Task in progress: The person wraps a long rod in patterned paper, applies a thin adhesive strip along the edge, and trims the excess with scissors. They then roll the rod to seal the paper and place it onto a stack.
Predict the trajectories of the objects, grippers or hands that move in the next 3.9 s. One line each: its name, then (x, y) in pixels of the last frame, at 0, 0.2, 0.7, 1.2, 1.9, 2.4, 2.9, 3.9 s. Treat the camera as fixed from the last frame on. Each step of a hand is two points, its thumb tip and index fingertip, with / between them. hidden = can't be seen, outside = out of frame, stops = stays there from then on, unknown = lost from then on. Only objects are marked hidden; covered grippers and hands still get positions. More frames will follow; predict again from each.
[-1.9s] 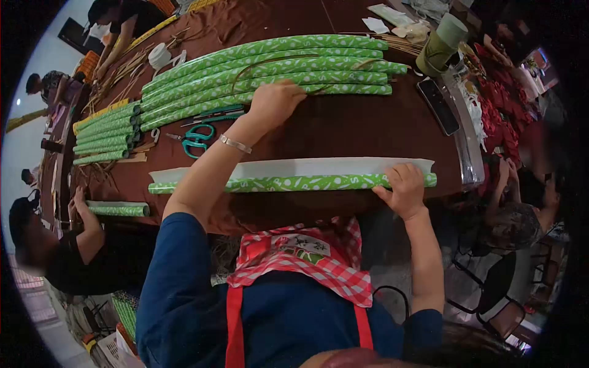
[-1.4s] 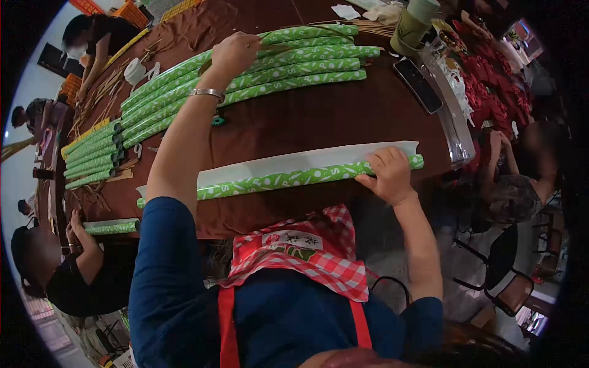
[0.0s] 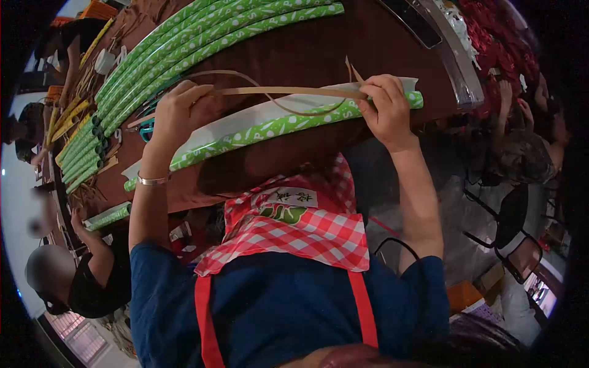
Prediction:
rod wrapped in green patterned paper: (271, 129) (269, 130) (250, 136) (241, 139) (213, 142) (286, 123) (285, 124) (292, 121)
long tan strip: (253, 90) (246, 92) (237, 84) (237, 82) (228, 89) (281, 82) (283, 98) (296, 98)
thin curled tan strip: (262, 89) (260, 97) (265, 75) outside outside hidden hidden hidden
left hand: (209, 96)/(210, 86) (214, 98)/(213, 91) (230, 58)/(227, 54) outside (356, 108)/(334, 98) (296, 90)/(304, 80) (291, 103)/(291, 93) (292, 105)/(291, 96)
right hand: (358, 98)/(364, 90) (355, 100)/(363, 90) (358, 98)/(363, 88) (361, 98)/(365, 87) (358, 99)/(365, 86) (358, 96)/(364, 86) (367, 91)/(366, 77) (392, 95)/(396, 85)

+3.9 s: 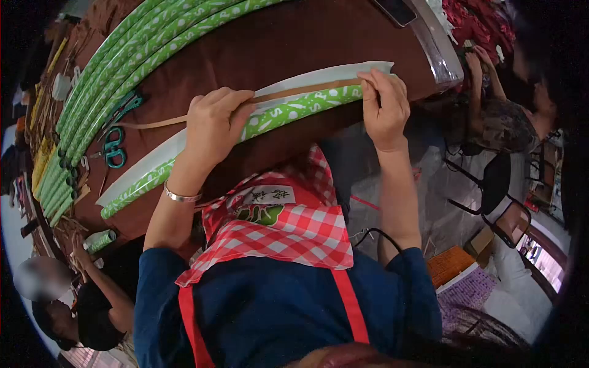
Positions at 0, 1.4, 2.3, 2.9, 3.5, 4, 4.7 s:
rod wrapped in green patterned paper: (254, 124) (283, 112) (286, 113) (279, 114) (286, 109) (301, 106) (250, 124)
long tan strip: (255, 99) (294, 79) (288, 81) (282, 81) (262, 92) (224, 103) (243, 97)
white tape backing strip: hidden (349, 63) (365, 66) (354, 59) (360, 60) (317, 59) (241, 68)
left hand: (252, 107)/(249, 97) (373, 63)/(380, 58) (381, 60)/(375, 52) (369, 54)/(368, 48) (370, 51)/(361, 48) (396, 62)/(378, 50) (190, 51)/(182, 58)

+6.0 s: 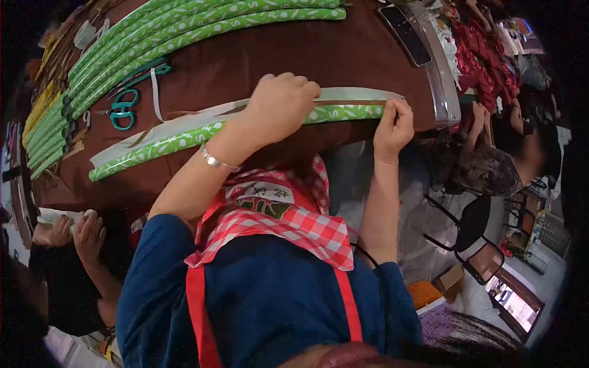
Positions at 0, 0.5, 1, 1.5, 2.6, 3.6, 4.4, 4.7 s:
rod wrapped in green patterned paper: (224, 127) (260, 119) (238, 125) (254, 114) (277, 116) stops
long tan strip: (248, 107) (261, 108) (169, 55) (260, 110) (253, 102) (275, 101) stops
left hand: (309, 104)/(309, 98) (258, 110)/(258, 108) (187, 41)/(202, 45) (276, 118)/(281, 110) (278, 98)/(278, 90) (274, 93)/(276, 88) (279, 102)/(277, 98) (279, 102)/(277, 98)
right hand: (389, 103)/(391, 100) (384, 102)/(386, 97) (372, 105)/(375, 100) (371, 104)/(374, 101) (366, 113)/(368, 108) (412, 108)/(409, 113) (405, 111)/(408, 104) (393, 110)/(395, 104)

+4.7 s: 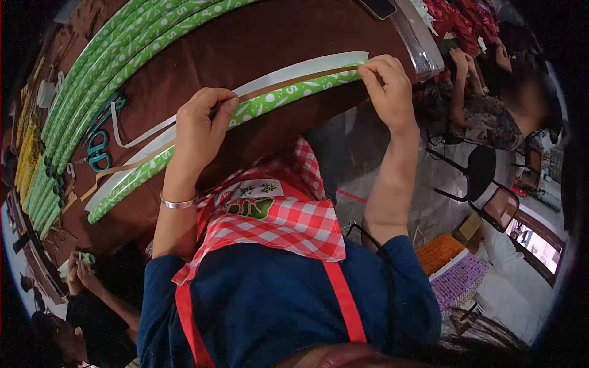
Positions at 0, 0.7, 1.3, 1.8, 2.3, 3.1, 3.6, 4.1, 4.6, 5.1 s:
long tan strip: (232, 101) (224, 102) (226, 100) (226, 100) (226, 100) (221, 106) stops
left hand: (231, 101)/(229, 97) (215, 104)/(213, 98) stops
right hand: (361, 73)/(363, 66) (377, 61)/(377, 59) (373, 55)/(375, 56) (368, 53)/(370, 54) (366, 53)/(369, 55) (367, 51)/(370, 53) (366, 50)/(371, 53) (367, 51)/(370, 53) (364, 51)/(369, 53) (370, 50)/(377, 54)

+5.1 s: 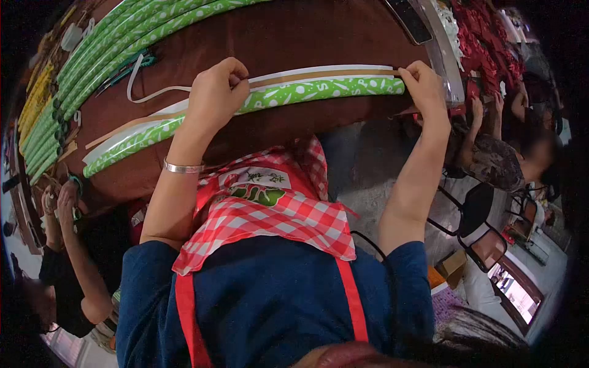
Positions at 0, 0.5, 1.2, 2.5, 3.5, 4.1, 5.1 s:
rod wrapped in green patterned paper: (252, 99) (258, 100) (254, 100) (219, 110) (219, 111) (215, 113) (221, 113)
long tan strip: (250, 85) (249, 86) (243, 90) (192, 106) (183, 111) (183, 108) (189, 108)
white tape backing strip: (145, 98) (145, 98) (145, 98) (91, 133) (73, 163) stops
left hand: (243, 83)/(242, 74) (243, 82)/(241, 76) (235, 96)/(239, 84) (78, 155)/(80, 154) (134, 133)/(132, 134) (132, 131)/(127, 131) (137, 129)/(131, 131)
right hand: (402, 70)/(407, 75) (262, 112)/(266, 93) (264, 112)/(266, 91) (267, 111)/(268, 91) (268, 112)/(268, 91) (268, 112)/(269, 91) (281, 110)/(278, 86)

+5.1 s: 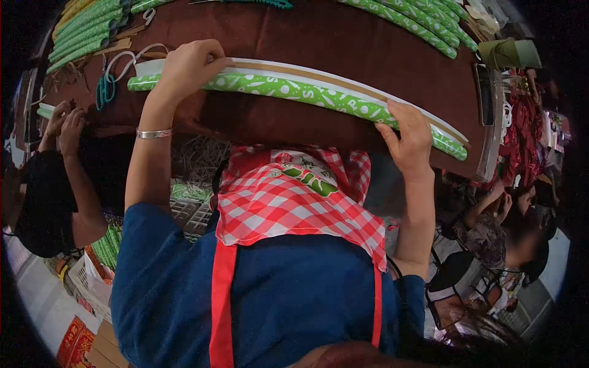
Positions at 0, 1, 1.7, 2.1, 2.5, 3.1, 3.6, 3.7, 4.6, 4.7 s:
rod wrapped in green patterned paper: (302, 92) (306, 86) (314, 87) (315, 85) (307, 83) stops
long tan strip: (305, 75) (308, 74) (319, 74) (320, 76) (311, 71) stops
white tape backing strip: (129, 55) (121, 73) (123, 59) (125, 42) (30, 121) hidden hidden hidden hidden hidden
left hand: (227, 61)/(216, 59) (219, 60)/(217, 51) (172, 51)/(167, 51) (123, 41)/(126, 44) (35, 139)/(40, 123) (202, 185)/(202, 181) (164, 68)/(164, 65) (161, 68)/(161, 68) (167, 62)/(164, 63) (167, 61)/(163, 62)
right hand: (381, 125)/(391, 106) (258, 95)/(251, 77) (278, 97)/(270, 77) (278, 97)/(271, 77) (280, 96)/(272, 76) stops

